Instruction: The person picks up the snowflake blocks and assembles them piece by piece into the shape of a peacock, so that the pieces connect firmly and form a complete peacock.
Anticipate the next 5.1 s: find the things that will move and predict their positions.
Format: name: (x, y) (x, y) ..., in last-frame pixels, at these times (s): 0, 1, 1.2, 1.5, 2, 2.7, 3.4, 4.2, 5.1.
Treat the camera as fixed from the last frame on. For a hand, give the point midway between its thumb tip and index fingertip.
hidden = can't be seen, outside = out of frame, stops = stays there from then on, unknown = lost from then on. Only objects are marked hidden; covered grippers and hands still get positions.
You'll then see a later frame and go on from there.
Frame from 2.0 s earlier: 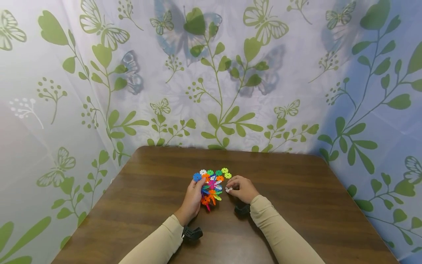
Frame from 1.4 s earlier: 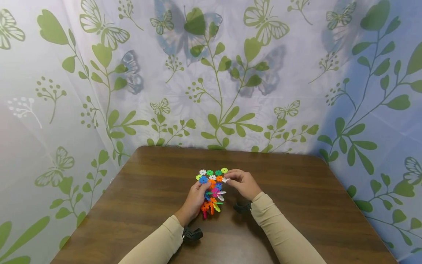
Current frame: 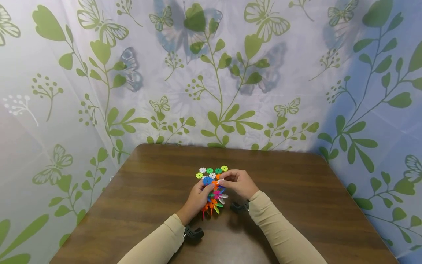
yellow-green snowflake block: (227, 174) (227, 174) (227, 174) (227, 174) (228, 174) (228, 180) (224, 173) (219, 176) (216, 179)
left hand: (217, 185) (215, 181) (212, 179) (208, 178) (208, 177) (209, 178) (213, 178) (220, 185) (219, 186)
right hand: (222, 181) (225, 174) (229, 171) (232, 176) (231, 174) (230, 181) (228, 173) (223, 175) (218, 179)

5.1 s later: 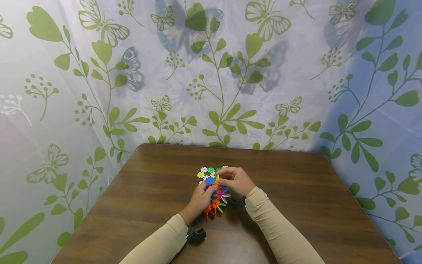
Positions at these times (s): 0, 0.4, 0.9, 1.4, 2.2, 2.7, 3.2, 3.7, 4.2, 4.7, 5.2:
multicolored snowflake block assembly: (216, 198) (214, 195) (212, 190) (212, 185) (212, 185) (212, 185) (213, 187) (214, 193) stops
yellow-green snowflake block: (218, 178) (215, 176) (211, 172) (210, 169) (210, 168) (211, 167) (214, 169) hidden hidden hidden hidden
yellow-green snowflake block: (225, 168) (225, 168) (225, 168) (225, 168) (228, 174) (228, 178) (227, 170) (219, 170) (217, 173) stops
left hand: (220, 186) (218, 181) (211, 177) (209, 174) (208, 174) (208, 174) (208, 174) (212, 177) (215, 178) stops
right hand: (220, 178) (221, 172) (230, 172) (229, 172) (228, 176) (230, 180) (229, 171) (222, 170) (221, 174) stops

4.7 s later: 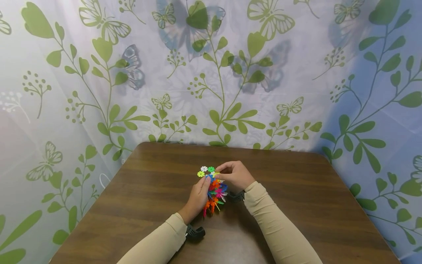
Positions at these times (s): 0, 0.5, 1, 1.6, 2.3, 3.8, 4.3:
multicolored snowflake block assembly: (214, 195) (214, 194) (213, 190) (210, 188) (210, 187) (213, 193) (214, 196)
yellow-green snowflake block: (216, 174) (216, 174) (213, 173) (209, 169) (208, 169) hidden hidden
orange snowflake block: (222, 176) (222, 176) (222, 176) (222, 176) (221, 176) (220, 165) (216, 173)
left hand: (214, 180) (214, 181) (211, 176) (203, 171) (203, 171) (210, 175) (215, 180)
right hand: (218, 175) (218, 175) (221, 166) (228, 172) (223, 178) (224, 165) (218, 173)

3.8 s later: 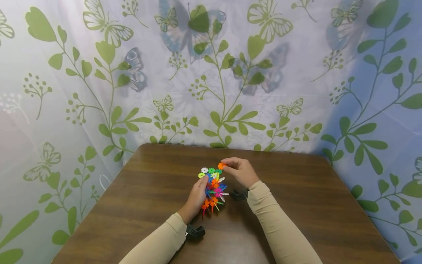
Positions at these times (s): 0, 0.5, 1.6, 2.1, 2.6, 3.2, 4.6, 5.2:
orange snowflake block: (221, 166) (217, 174) (217, 175) (218, 171) (219, 172) (218, 174) (218, 178) (217, 179)
left hand: (211, 176) (216, 180) (220, 183) (220, 186) (220, 185) (220, 183) (220, 186) (215, 177)
right hand: (225, 166) (219, 174) (220, 173) (220, 169) (220, 169) (219, 174) (222, 178) (222, 166)

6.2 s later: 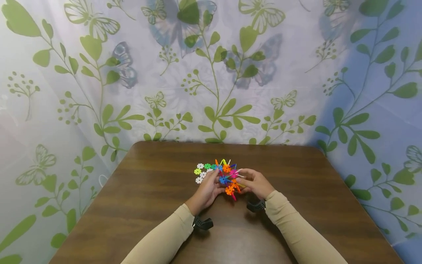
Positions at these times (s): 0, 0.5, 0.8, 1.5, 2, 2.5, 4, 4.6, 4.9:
multicolored snowflake block assembly: (228, 178) (245, 177) (249, 178) stops
white snowflake block: (199, 180) (199, 180) (199, 180) (199, 180) (199, 180) (200, 182) (208, 180) stops
left hand: (222, 170) (238, 168) (238, 168) (224, 175) (200, 176) (203, 182) (210, 181) stops
right hand: (240, 177) (256, 178) (260, 178) (265, 177) (230, 181) (215, 189) (220, 179) (217, 182) (217, 182)

